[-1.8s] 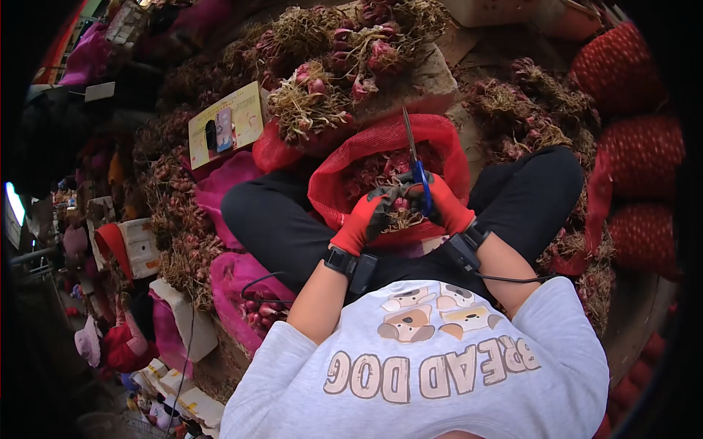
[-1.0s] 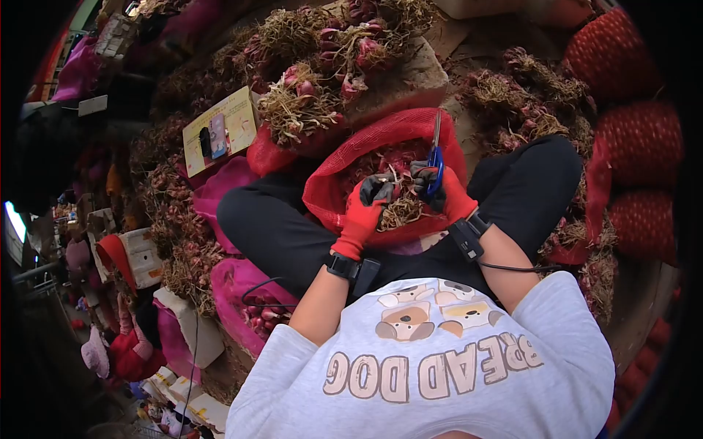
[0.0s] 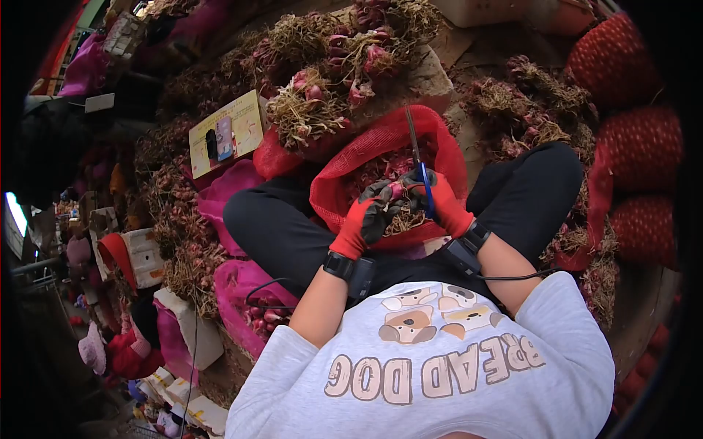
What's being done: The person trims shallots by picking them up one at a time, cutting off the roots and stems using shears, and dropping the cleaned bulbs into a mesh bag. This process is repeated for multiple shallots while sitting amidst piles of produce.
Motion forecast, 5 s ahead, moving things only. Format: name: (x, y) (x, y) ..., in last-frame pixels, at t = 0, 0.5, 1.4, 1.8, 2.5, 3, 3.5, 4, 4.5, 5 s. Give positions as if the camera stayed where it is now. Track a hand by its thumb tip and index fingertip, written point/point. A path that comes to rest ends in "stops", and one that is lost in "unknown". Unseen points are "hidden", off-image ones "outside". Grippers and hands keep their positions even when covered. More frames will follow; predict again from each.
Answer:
blue-handled shears: (421, 167) (409, 178) (413, 199) (411, 196) (418, 196) (416, 203) (417, 203) (404, 164) (417, 178) (405, 193)
small purple shallot cluster: (395, 191) (391, 196) (363, 172) (370, 180) (372, 180) (371, 183) (370, 177) (382, 186) (360, 171) (363, 177)
left hand: (385, 196)/(389, 184) (393, 196)/(399, 188) (365, 180)/(357, 163) (379, 188)/(370, 175) (378, 190)/(368, 171) (373, 194)/(363, 174) (362, 180)/(362, 166) (389, 197)/(382, 171) (357, 181)/(350, 163) (366, 187)/(355, 167)
right hand: (412, 186)/(410, 178) (400, 197)/(401, 179) (410, 217)/(420, 201) (412, 212)/(426, 203) (416, 213)/(426, 207) (412, 220)/(424, 215) (416, 222)/(425, 218) (399, 185)/(401, 175) (409, 200)/(420, 178) (403, 211)/(416, 194)

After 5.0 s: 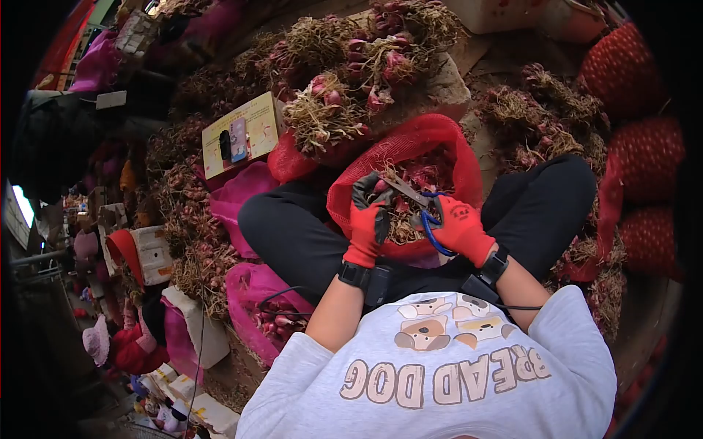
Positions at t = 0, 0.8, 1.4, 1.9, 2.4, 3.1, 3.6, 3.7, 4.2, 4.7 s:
blue-handled shears: (423, 203) (429, 206) (431, 203) (429, 204) (441, 181) (444, 183) (443, 173) (441, 176) (430, 188) (445, 171)
small purple shallot cluster: (381, 185) (380, 186) (379, 183) (379, 183) (407, 198) (412, 198) (413, 197) (405, 198) (402, 205) (375, 193)
left hand: (384, 196)/(374, 175) (385, 195)/(372, 175) (379, 190)/(372, 173) (382, 195)/(371, 171) (402, 214)/(405, 182) (406, 210)/(409, 196) (401, 202)/(404, 192) (406, 213)/(407, 199) (402, 213)/(406, 204) (394, 202)/(390, 183)
right hand: (420, 221)/(434, 204) (426, 219)/(441, 212) (430, 217)/(442, 205) (431, 220)/(445, 215) (427, 196)/(424, 187) (431, 195)/(427, 190) (431, 193)/(422, 189) (428, 197)/(421, 192) (419, 209)/(414, 198) (443, 190)/(428, 184)

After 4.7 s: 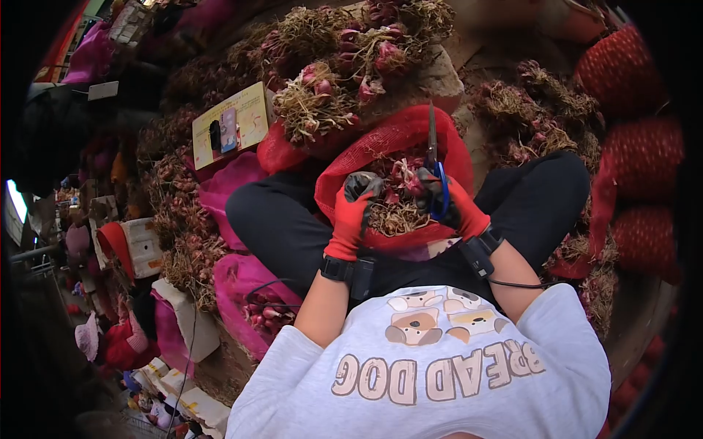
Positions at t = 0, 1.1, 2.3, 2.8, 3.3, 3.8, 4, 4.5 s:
blue-handled shears: (435, 162) (439, 164) (426, 169) (426, 163) (436, 157) (446, 153) (446, 149) (406, 101)
shallot cluster with dry roots: (370, 89) (370, 89) (370, 89) (370, 89) (370, 89) (383, 87) (369, 91) (352, 89)
left hand: (382, 192)/(378, 174) (409, 224)/(406, 210) (234, 322)/(234, 318) (307, 144)/(299, 119) (363, 95)/(359, 88) (406, 85)/(353, 90) (374, 84)/(361, 82) (344, 88)/(346, 77)
right hand: (433, 181)/(418, 175) (432, 177)/(420, 173) (420, 177)/(410, 183) (426, 178)/(434, 168) (435, 171)/(438, 164) (440, 163)/(441, 163) (443, 155)/(438, 158) (406, 103)/(403, 119)

